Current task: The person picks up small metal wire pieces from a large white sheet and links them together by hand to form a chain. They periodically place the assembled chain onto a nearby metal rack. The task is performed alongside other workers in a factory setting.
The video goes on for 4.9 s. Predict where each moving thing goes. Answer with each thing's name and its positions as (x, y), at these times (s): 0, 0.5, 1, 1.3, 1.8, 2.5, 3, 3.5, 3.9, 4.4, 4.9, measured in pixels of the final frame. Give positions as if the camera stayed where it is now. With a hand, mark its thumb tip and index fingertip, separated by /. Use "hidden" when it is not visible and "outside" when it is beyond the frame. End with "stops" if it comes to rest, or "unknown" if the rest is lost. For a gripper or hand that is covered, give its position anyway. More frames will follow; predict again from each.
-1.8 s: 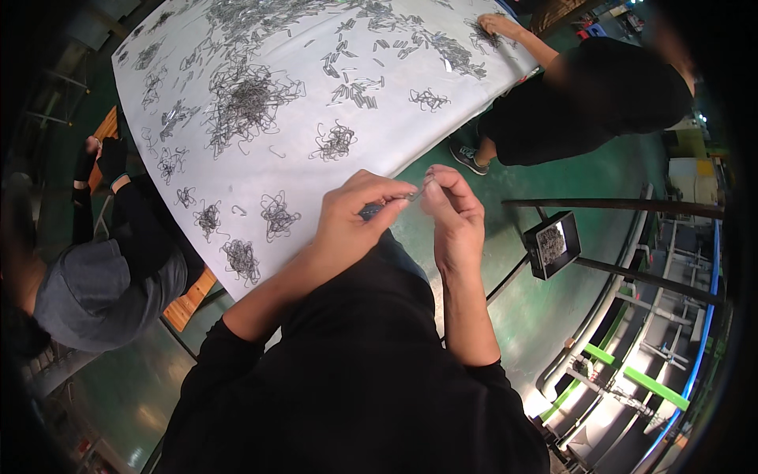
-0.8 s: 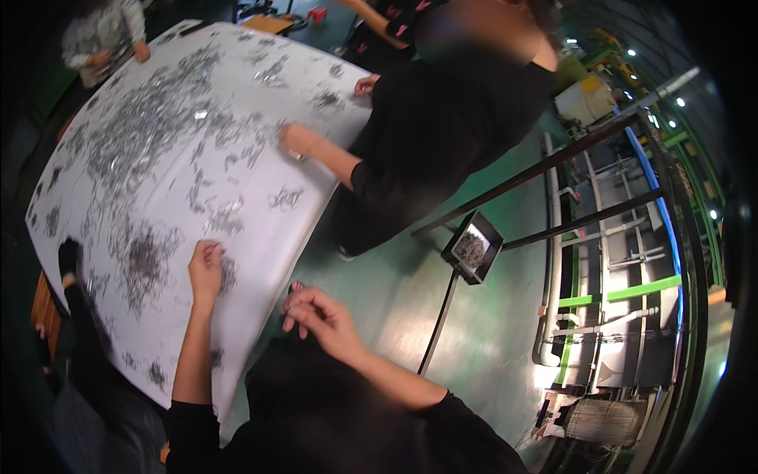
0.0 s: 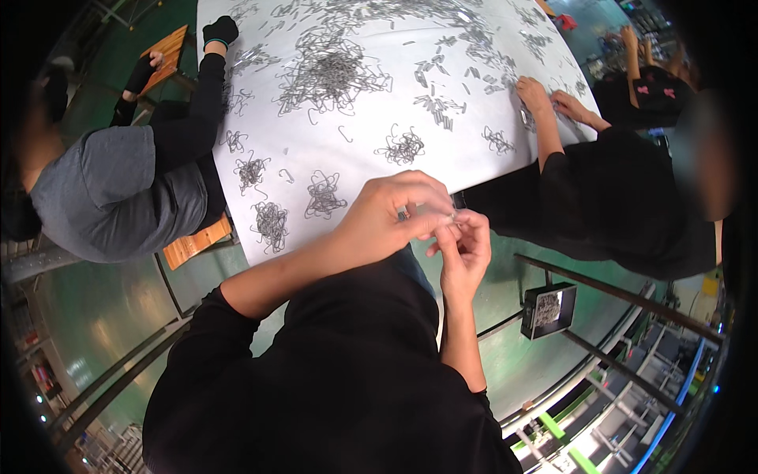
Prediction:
chain of linked wire hooks and metal clips: (448, 225) hidden hidden hidden (433, 223) (518, 320) (547, 443) outside outside hidden hidden
small flat metal clip: (452, 218) (437, 235) (441, 240) (441, 241) (446, 219) hidden hidden hidden hidden hidden hidden
thin bent wire hook: hidden (393, 89) (390, 87) (395, 93) (445, 133) (556, 352) outside hidden hidden hidden hidden
left hand: (438, 218)/(448, 213) (430, 240)/(438, 229) (435, 244)/(440, 234) (435, 245)/(441, 236) (436, 224)/(443, 216) (528, 336)/(554, 330) (537, 390)/(555, 388) (533, 388)/(546, 383) (528, 385)/(540, 379) (465, 388)/(470, 391) (321, 417)/(319, 418)
right hand: (443, 220)/(454, 211) (403, 95)/(398, 90) (401, 91)/(397, 89) (398, 100)/(401, 98) (458, 123)/(452, 124) (556, 353)/(557, 353) outside unknown

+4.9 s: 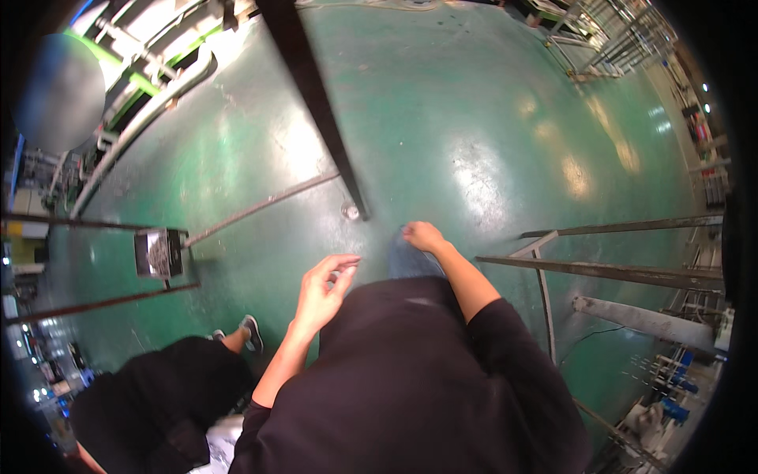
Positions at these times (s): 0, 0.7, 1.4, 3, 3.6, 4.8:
left hand: (351, 270)/(356, 260) (449, 96)/(445, 94) (261, 10)/(258, 18) (118, 220)/(123, 222) (80, 274)/(83, 275) (71, 311)/(72, 311)
right hand: (406, 240)/(407, 238) (487, 138)/(486, 140) (421, 41)/(420, 44) (84, 177)/(85, 179) (76, 225)/(77, 224) (51, 280)/(52, 280)

